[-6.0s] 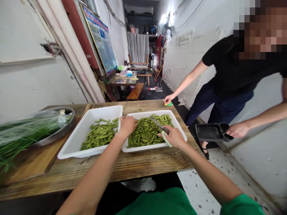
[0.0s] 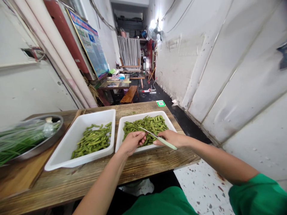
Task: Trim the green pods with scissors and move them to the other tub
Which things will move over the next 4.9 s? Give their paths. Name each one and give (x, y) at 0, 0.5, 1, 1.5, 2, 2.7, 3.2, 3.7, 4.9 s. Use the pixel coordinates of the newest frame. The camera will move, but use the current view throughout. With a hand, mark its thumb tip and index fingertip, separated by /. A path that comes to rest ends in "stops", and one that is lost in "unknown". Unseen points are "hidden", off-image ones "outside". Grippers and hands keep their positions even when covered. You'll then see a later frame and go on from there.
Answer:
green bean pod: hidden hidden hidden (138, 125) (142, 130) (140, 128) (143, 129) (142, 131) hidden
left hand: (147, 133)/(146, 139) (144, 136)/(143, 141) (125, 129)/(125, 127) (141, 127)/(139, 124) (147, 131)/(146, 131) (139, 126)/(136, 127) (141, 128)/(137, 129) (138, 128)/(136, 129) (144, 127)/(143, 129)
right hand: (154, 146)/(162, 145) (154, 147)/(164, 147) (158, 147)/(165, 146) (154, 141)/(160, 140) (153, 143)/(162, 143) (153, 137)/(162, 142) (152, 136)/(156, 143) (156, 141)/(166, 143) (154, 141)/(163, 143)

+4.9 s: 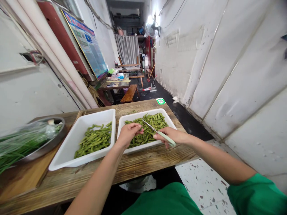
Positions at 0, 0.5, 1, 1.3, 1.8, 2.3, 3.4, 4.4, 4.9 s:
scissors with pale green handles: (159, 133) (160, 135) (158, 133) (157, 134) (160, 135) (163, 136) (159, 137) (161, 135) (157, 140)
green bean pod: (140, 128) (143, 133) (142, 129) (142, 129) (136, 130) hidden hidden hidden hidden
left hand: (143, 126)/(142, 127) (146, 130)/(144, 133) (143, 127)/(141, 127) (143, 128)/(142, 127) (137, 131)/(137, 128) (112, 132)/(113, 127) (145, 132)/(145, 137) (140, 129)/(136, 128) (146, 130)/(141, 130)
right hand: (153, 139)/(162, 141) (153, 141)/(164, 142) (151, 136)/(161, 143) (150, 139)/(160, 143) (155, 140)/(164, 143) (158, 142)/(166, 143) (155, 145)/(160, 145) (155, 139)/(163, 143) (150, 144)/(160, 147)

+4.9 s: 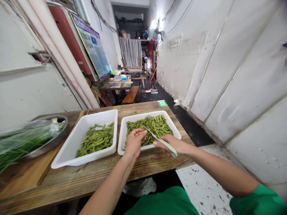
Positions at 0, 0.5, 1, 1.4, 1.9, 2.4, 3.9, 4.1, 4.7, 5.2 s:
scissors with pale green handles: (160, 141) (164, 137) (163, 140) (161, 137) (161, 135) (160, 136) (160, 140) (161, 138) (165, 138) (164, 137)
green bean pod: hidden hidden hidden (137, 127) (142, 127) (146, 128) (144, 132) (143, 131) hidden hidden
left hand: (148, 131)/(144, 131) (123, 127)/(124, 129) (135, 125)/(135, 127) (139, 130)/(140, 128) (143, 127)/(142, 125) (146, 129)/(145, 127) (147, 131)/(147, 133) (146, 130)/(146, 133) (123, 129)/(123, 127) (141, 128)/(140, 128)
right hand: (152, 144)/(163, 149) (160, 141)/(166, 147) (159, 146)/(165, 149) (156, 140)/(164, 145) (154, 139)/(163, 142) (153, 140)/(163, 144) (155, 146)/(161, 147) (155, 145)/(161, 146) (159, 145)/(166, 145) (159, 144)/(164, 145)

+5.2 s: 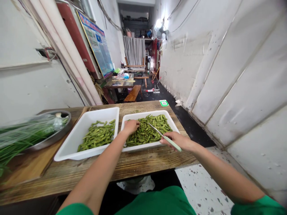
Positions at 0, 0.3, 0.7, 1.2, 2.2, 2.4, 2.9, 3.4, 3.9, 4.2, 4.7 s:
scissors with pale green handles: (164, 137) (164, 135) (162, 136) (163, 139) (161, 143) (160, 143) (167, 142) (176, 129) (183, 126) stops
green bean pod: hidden (144, 126) (145, 127) (145, 131) (147, 135) (147, 136) (100, 127) hidden hidden hidden hidden
left hand: (141, 126)/(141, 127) (148, 126)/(147, 129) (148, 127)/(146, 133) (148, 131)/(145, 131) (150, 136)/(149, 140) (151, 137)/(148, 142) (104, 129)/(104, 126) unknown
right hand: (159, 143)/(164, 144) (159, 141)/(163, 139) (158, 143)/(160, 139) (158, 144)/(168, 146) (156, 147)/(162, 149) (154, 148)/(163, 151) (163, 147)/(167, 143) (172, 132)/(173, 124) (179, 127)/(181, 123) stops

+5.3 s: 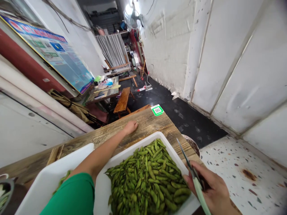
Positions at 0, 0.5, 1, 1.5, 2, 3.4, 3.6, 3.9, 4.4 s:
scissors with pale green handles: (194, 176) (190, 180) (189, 187) outside outside outside outside outside outside
green bean pod: hidden hidden hidden (146, 203) outside outside outside hidden hidden
left hand: (141, 124)/(137, 128) (137, 175)/(131, 179) unknown
right hand: (188, 177)/(189, 164) (188, 186)/(186, 171) (185, 191)/(183, 174) outside outside outside outside outside outside

